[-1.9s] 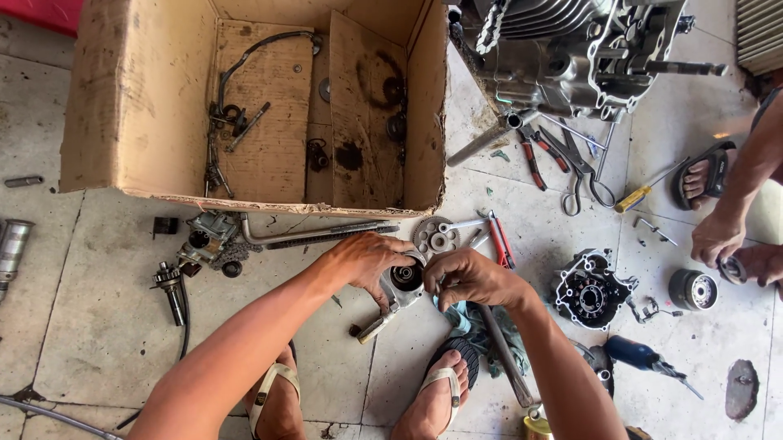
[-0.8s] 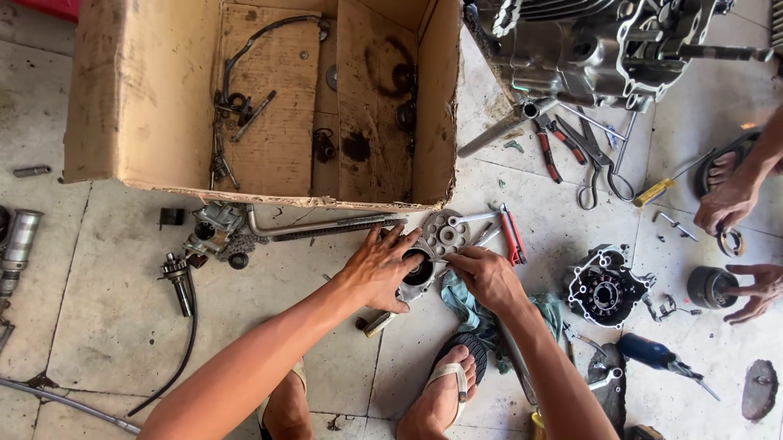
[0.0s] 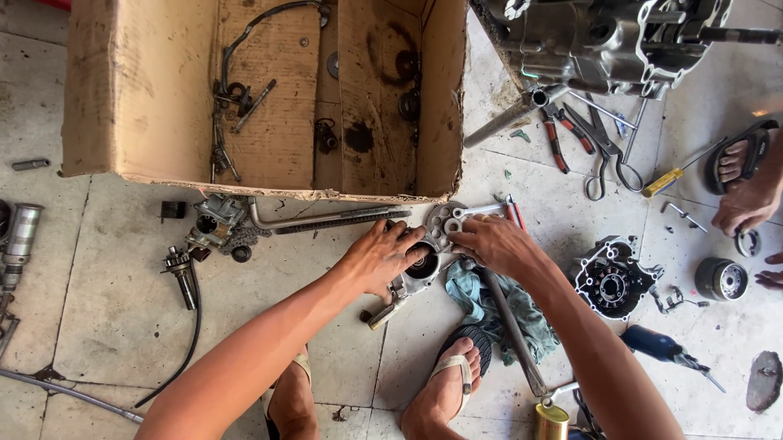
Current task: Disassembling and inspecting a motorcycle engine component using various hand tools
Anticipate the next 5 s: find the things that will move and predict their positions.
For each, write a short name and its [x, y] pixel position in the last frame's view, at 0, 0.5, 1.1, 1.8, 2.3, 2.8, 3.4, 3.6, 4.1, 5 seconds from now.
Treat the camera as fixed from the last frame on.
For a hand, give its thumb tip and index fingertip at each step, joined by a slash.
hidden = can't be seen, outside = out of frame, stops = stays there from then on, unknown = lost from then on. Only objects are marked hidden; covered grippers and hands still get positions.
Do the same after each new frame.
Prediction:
silver cylinder head: [416, 264] [418, 263] [417, 260] [418, 259] [415, 265] [406, 269] [385, 305] [415, 311] [354, 244] outside
left hand: [390, 301]/[424, 250] [398, 302]/[428, 247] [402, 301]/[427, 245] [409, 298]/[422, 247] [427, 305]/[412, 243] [421, 304]/[409, 232] [388, 302]/[361, 264] [410, 399]/[326, 120] unknown
right hand: [461, 246]/[455, 243] [456, 248]/[471, 245] [456, 249]/[470, 254] [459, 245]/[471, 245] [515, 201]/[520, 229] [479, 273]/[475, 258] [553, 354]/[531, 312] outside/[515, 256] [716, 281]/[472, 87] outside

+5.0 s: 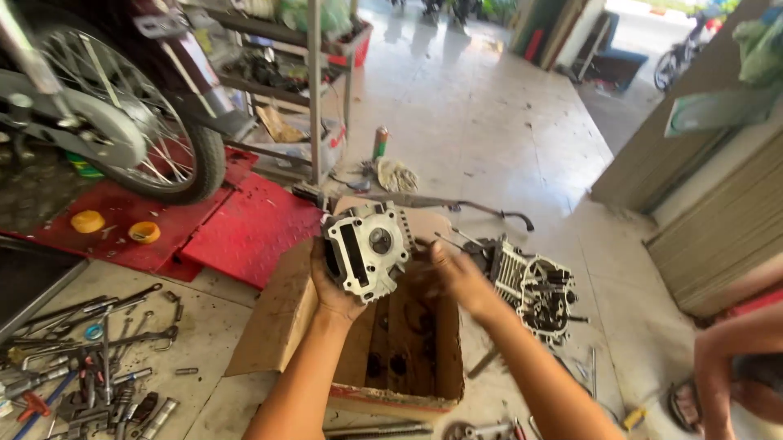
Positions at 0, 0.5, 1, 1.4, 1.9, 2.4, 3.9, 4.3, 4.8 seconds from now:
silver cylinder head: [367, 251] [412, 282] [398, 262] [381, 243] stops
timing chain: [475, 287] [475, 287] [475, 287] [475, 287] [465, 278] [451, 269] [453, 264] [456, 268] [458, 241]
left hand: [312, 237]/[341, 227] [362, 248]/[375, 251] [351, 237]/[367, 235] [336, 233]/[352, 229] [337, 230]/[351, 228] [339, 230]/[354, 228] [343, 228]/[356, 223] [343, 229]/[355, 223] [356, 225]/[358, 225]
right hand: [431, 239]/[422, 249] [445, 303]/[451, 299] [513, 270]/[518, 259] [460, 300]/[476, 313] [456, 292]/[464, 299] [439, 275]/[453, 287] [440, 268]/[454, 272] [441, 275]/[450, 275] [468, 242]/[452, 233]

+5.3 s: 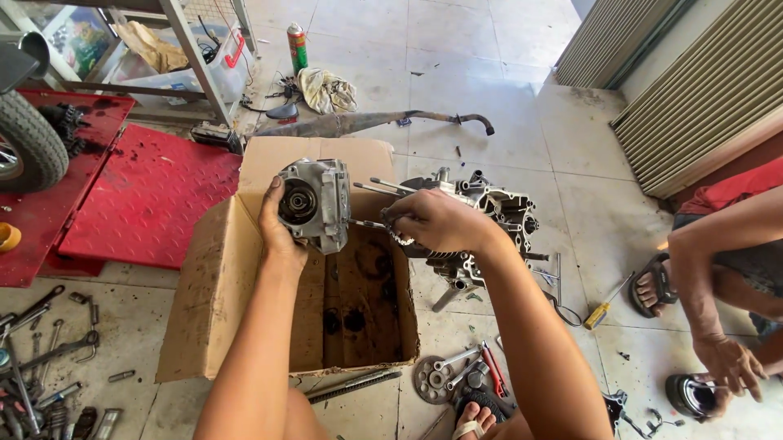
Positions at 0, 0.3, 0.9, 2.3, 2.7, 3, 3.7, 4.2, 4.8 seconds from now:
silver cylinder head: [314, 204] [317, 205] [315, 210] [338, 204] [352, 204] [349, 203] [371, 205] [371, 208] [378, 207]
timing chain: [382, 229] [390, 231] [391, 235] [399, 222] [402, 227] hidden hidden hidden hidden
left hand: [276, 179]/[285, 181] [278, 181]/[284, 179] [278, 183]/[285, 179] [322, 166]/[306, 173] [343, 169]/[316, 175] [336, 172]/[313, 177] [367, 174]/[337, 176] [373, 192]/[334, 178] [379, 200]/[379, 173]
right hand: [406, 217]/[386, 222] [405, 230]/[395, 238] [400, 231]/[397, 240] [411, 218]/[397, 220] [405, 221]/[391, 217] [395, 226]/[384, 210] [408, 208]/[405, 193] [415, 204]/[422, 193] [403, 198]/[421, 189]

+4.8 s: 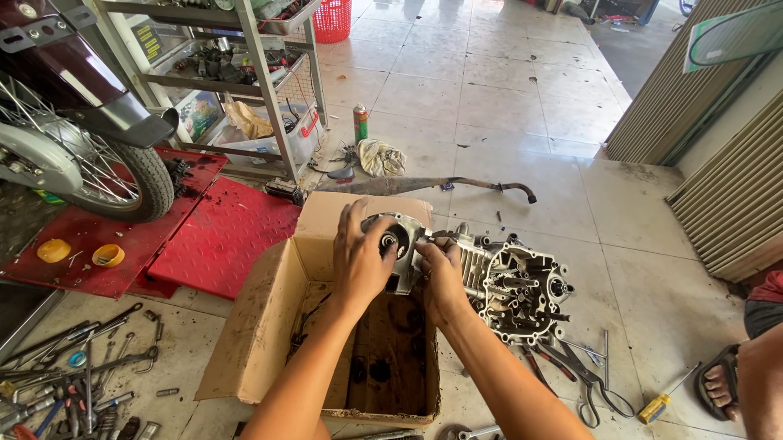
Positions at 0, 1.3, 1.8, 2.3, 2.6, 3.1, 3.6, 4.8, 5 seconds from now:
silver cylinder head: [394, 251] [410, 255] [404, 252] [403, 254] [404, 255] [412, 251] [416, 252] [400, 248] [410, 246]
engine block with finned cylinder: [508, 287] [508, 287] [508, 287] [508, 287] [508, 287] [515, 279] [515, 276] [489, 271] [498, 272]
left hand: [394, 245]/[395, 222] [395, 238]/[391, 237] [397, 255]/[385, 251] [396, 245]/[381, 217] [399, 247]/[386, 219] [407, 248]/[401, 214] [407, 247]/[401, 217] [393, 242]/[378, 219] [398, 217]/[381, 211]
right hand: [413, 242]/[431, 236] [450, 248]/[451, 235] [419, 262]/[412, 253] [419, 255]/[417, 240] [420, 258]/[421, 241] [424, 298]/[443, 226] [428, 290]/[443, 227] [513, 252]/[517, 227] [514, 252]/[521, 226]

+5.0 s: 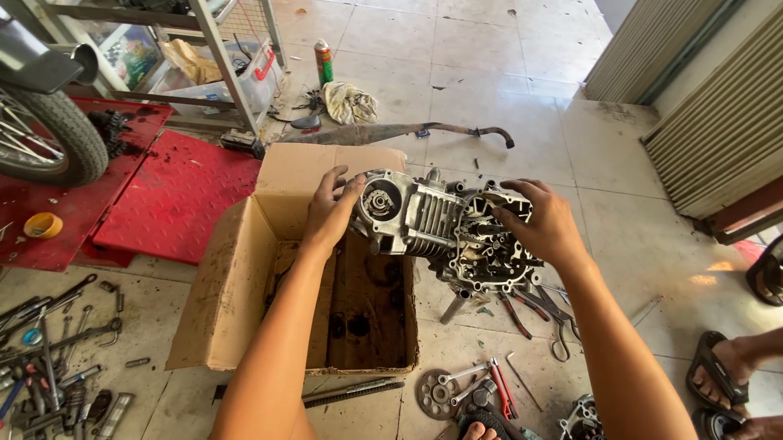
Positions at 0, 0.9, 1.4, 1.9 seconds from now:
silver cylinder head: [383, 210] [377, 221] [403, 249] [406, 232]
engine block with finned cylinder: [480, 236] [474, 240] [492, 242] [487, 221]
left hand: [368, 179]/[349, 170] [376, 196]/[355, 186] [389, 227]/[368, 221] [377, 215]/[378, 206]
right hand: [496, 213]/[504, 184] [508, 208]/[513, 200] [534, 204]/[529, 191] [410, 295]/[408, 260]

